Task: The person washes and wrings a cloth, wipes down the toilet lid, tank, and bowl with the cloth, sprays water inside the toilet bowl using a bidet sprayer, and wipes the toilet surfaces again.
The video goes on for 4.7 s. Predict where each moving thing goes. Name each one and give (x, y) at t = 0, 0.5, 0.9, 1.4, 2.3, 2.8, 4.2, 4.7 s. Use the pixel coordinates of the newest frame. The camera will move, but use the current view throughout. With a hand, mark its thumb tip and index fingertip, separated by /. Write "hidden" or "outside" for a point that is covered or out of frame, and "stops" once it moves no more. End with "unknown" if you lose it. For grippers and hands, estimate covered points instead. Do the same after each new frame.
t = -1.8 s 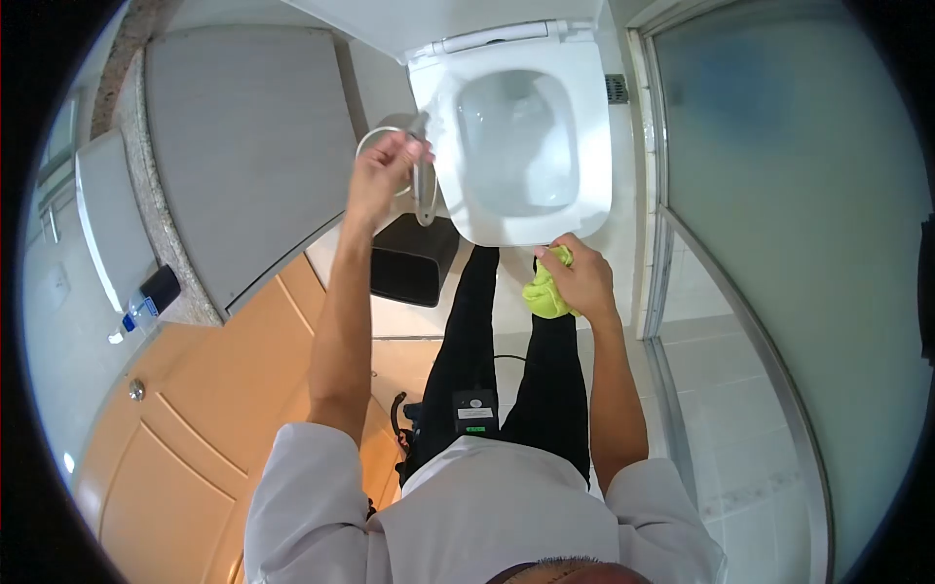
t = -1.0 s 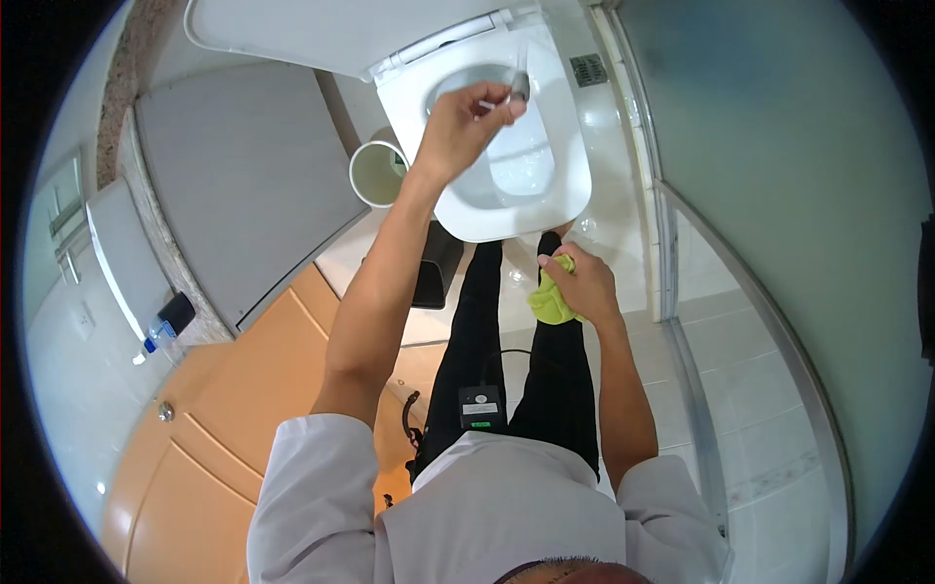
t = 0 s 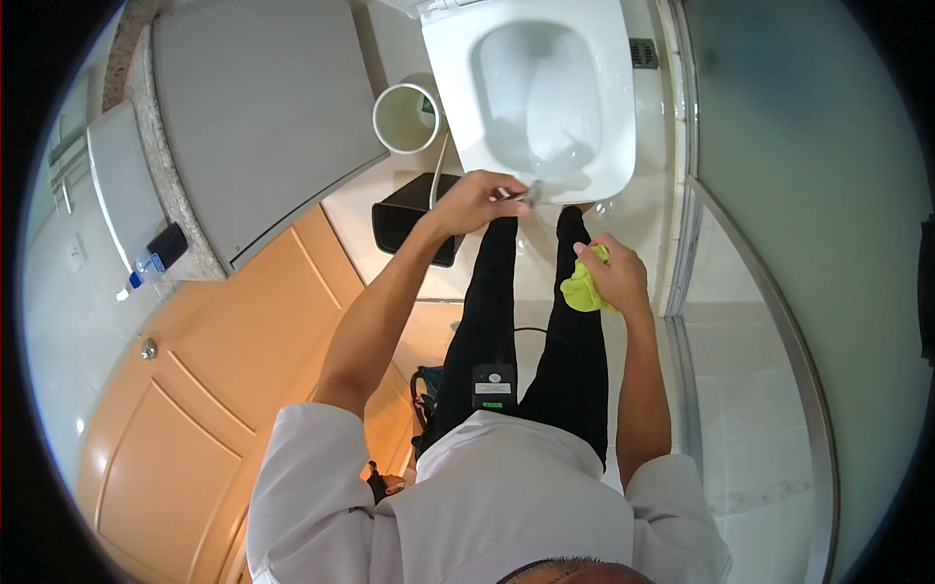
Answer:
chrome bidet sprayer: (517, 196) (563, 71) (549, 225) (465, 140) (551, 99) (533, 74) (483, 88) (556, 91)
lime green cloth: (584, 282) (579, 282) (573, 281) (563, 278) (565, 275) (563, 270) (583, 281) (580, 279)
left hand: (528, 206)/(526, 196) (575, 83)/(568, 73) (555, 235)/(551, 215) (471, 150)/(460, 140) (555, 74)/(561, 94) (540, 87)/(520, 83) (489, 85)/(489, 82) (562, 99)/(556, 91)
right hand: (579, 242)/(594, 250) (571, 243)/(588, 251) (566, 242)/(582, 248) (554, 240)/(571, 247) (556, 237)/(575, 246) (555, 230)/(574, 239) (579, 243)/(593, 254) (576, 239)/(590, 250)

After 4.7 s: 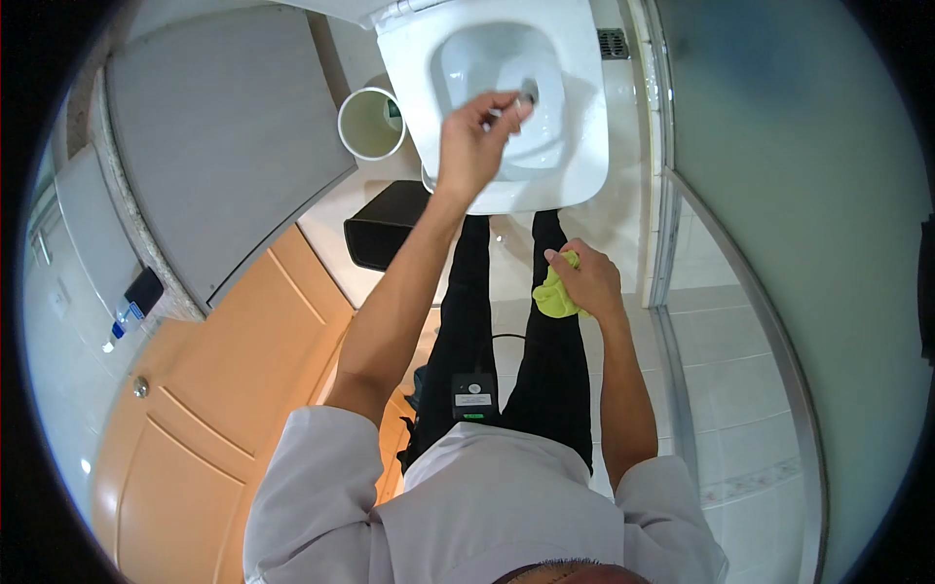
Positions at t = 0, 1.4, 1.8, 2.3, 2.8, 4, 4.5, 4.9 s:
chrome bidet sprayer: (519, 99) (452, 36) (631, 50) (702, 72) (520, 97) (276, 81) (338, 167) (303, 165)
lime green cloth: (557, 289) (552, 291) (584, 226) (581, 272) (584, 280) (471, 293) (470, 307) (489, 321)
left hand: (525, 108)/(519, 98) (454, 39)/(456, 37) (655, 57)/(617, 48) (727, 95)/(705, 77) (519, 115)/(513, 100) (259, 74)/(277, 67) (328, 159)/(342, 156) (293, 161)/(308, 154)
right hand: (549, 249)/(565, 257) (546, 252)/(560, 258) (603, 182)/(599, 173) (598, 232)/(590, 236) (594, 239)/(592, 243) (447, 247)/(477, 247) (447, 264)/(478, 267) (463, 271)/(497, 272)

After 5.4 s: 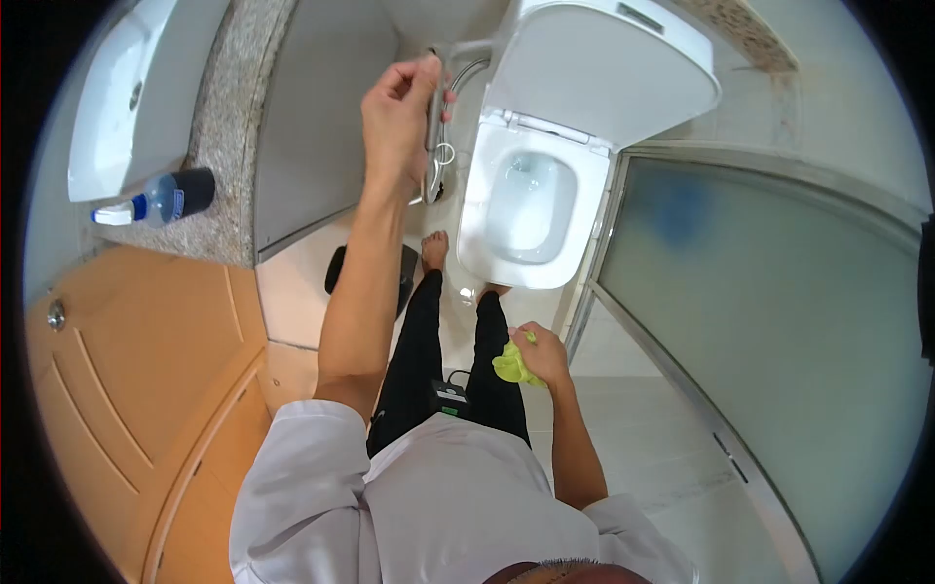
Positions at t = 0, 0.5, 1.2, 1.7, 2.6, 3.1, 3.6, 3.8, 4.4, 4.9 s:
chrome bidet sprayer: (435, 91) (686, 39) (712, 189) (630, 290) (594, 316) (522, 331) (565, 280) (528, 234) (425, 260) (371, 271)
lime green cloth: (516, 362) (529, 371) (546, 381) (549, 384) (538, 380) (523, 384) (530, 383) (548, 370) (584, 367) (622, 309)
left hand: (433, 58)/(439, 66) (741, 7)/(724, 25) (719, 198)/(708, 186) (634, 294)/(628, 283) (597, 321)/(594, 312) (523, 338)/(526, 327) (573, 288)/(557, 277) (537, 240)/(526, 240) (442, 264)/(428, 251) (384, 274)/(378, 266)
right hand: (513, 325)/(520, 331) (532, 338)/(537, 343) (559, 351)/(554, 357) (561, 356)/(555, 362) (550, 353)/(545, 357) (537, 359)/(531, 365) (546, 357)/(539, 360) (568, 347)/(556, 347) (606, 348)/(611, 343) (656, 277)/(637, 271)

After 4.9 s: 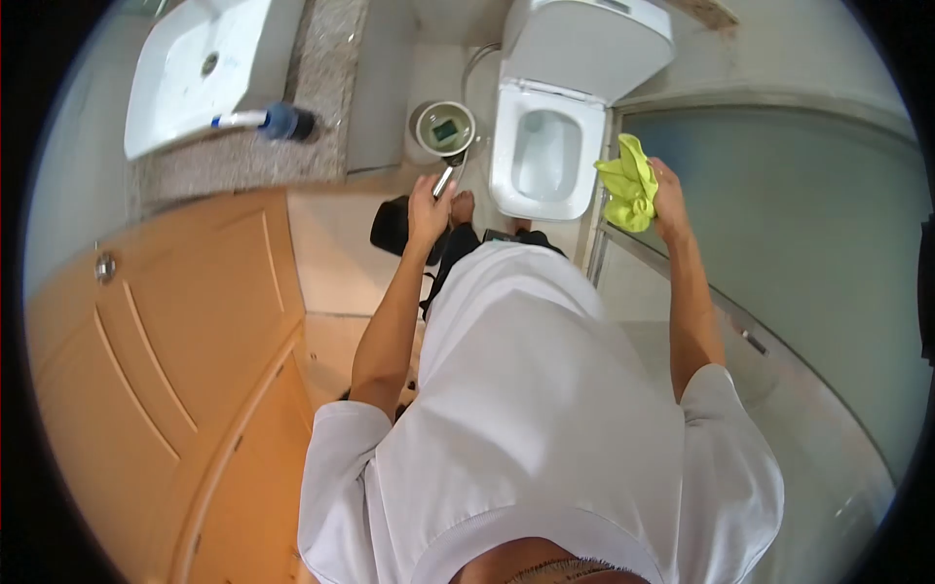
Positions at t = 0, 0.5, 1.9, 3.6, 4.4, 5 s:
chrome bidet sprayer: (443, 181) (497, 174) hidden hidden hidden hidden
lime green cloth: (627, 185) (640, 237) hidden hidden outside (512, 21)
left hand: (455, 180)/(447, 179) (517, 171)/(502, 160) outside unknown
right hand: (644, 160)/(632, 159) (638, 215)/(638, 214) (604, 321)/(606, 327) unknown

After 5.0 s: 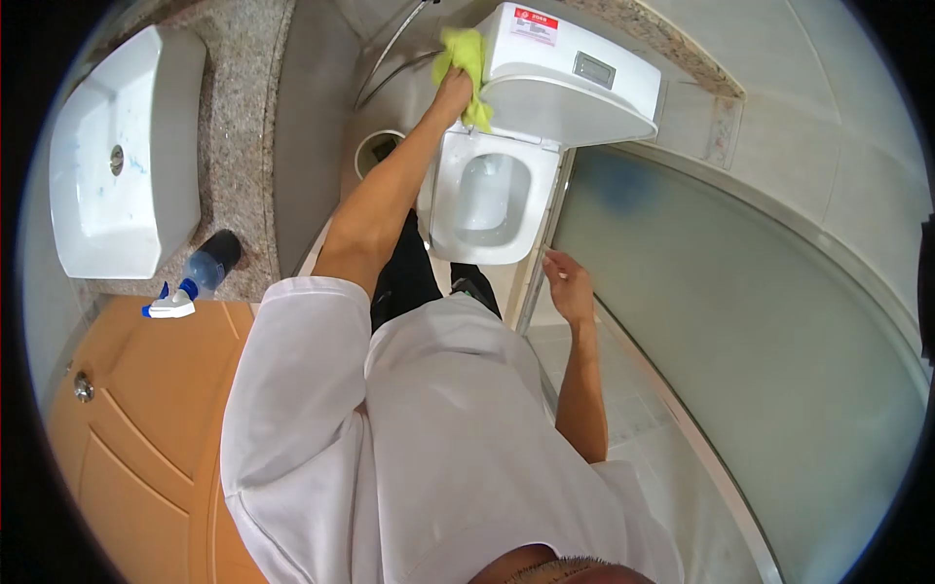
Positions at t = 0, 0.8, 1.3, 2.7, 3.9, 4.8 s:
lime green cloth: (463, 70) (568, 44) (663, 131) (601, 311) (558, 315) (632, 102)
left hand: (473, 52)/(470, 39) (538, 66)/(529, 33) (547, 71)/(541, 37) (613, 321)/(609, 316) (568, 296)/(561, 298) (589, 124)/(607, 103)
right hand: (549, 250)/(551, 245) (577, 53)/(576, 37) (671, 123)/(674, 115) (574, 315)/(574, 304) (554, 324)/(566, 315) (642, 116)/(654, 101)

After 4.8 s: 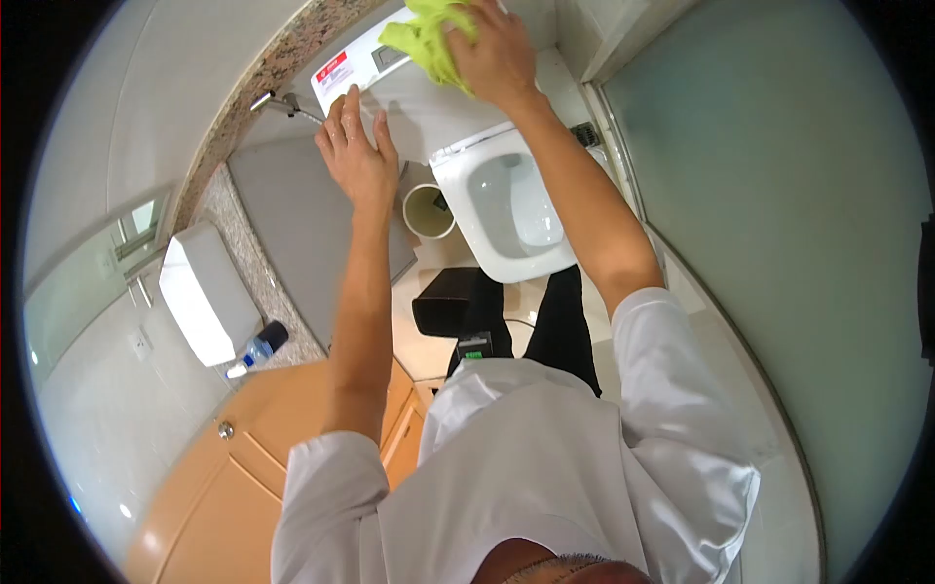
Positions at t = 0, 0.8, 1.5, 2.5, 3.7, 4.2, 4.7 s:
lime green cloth: (435, 36) (544, 96) outside (475, 82) (552, 133) (593, 146) (591, 192)
white toilet lid: (435, 112) (435, 112) (435, 112) (435, 112) (435, 112) (435, 112) (431, 141)
left hand: (385, 110)/(365, 83) (370, 104)/(366, 83) (360, 119)/(359, 84) (330, 192)/(325, 172) (452, 224)/(456, 215) (468, 195)/(460, 181) (364, 157)/(352, 157)
right hand: (461, 34)/(466, 6) (532, 48)/(523, 57) outside (437, 104)/(427, 92) (541, 135)/(543, 121) (589, 141)/(599, 136) (603, 172)/(601, 174)

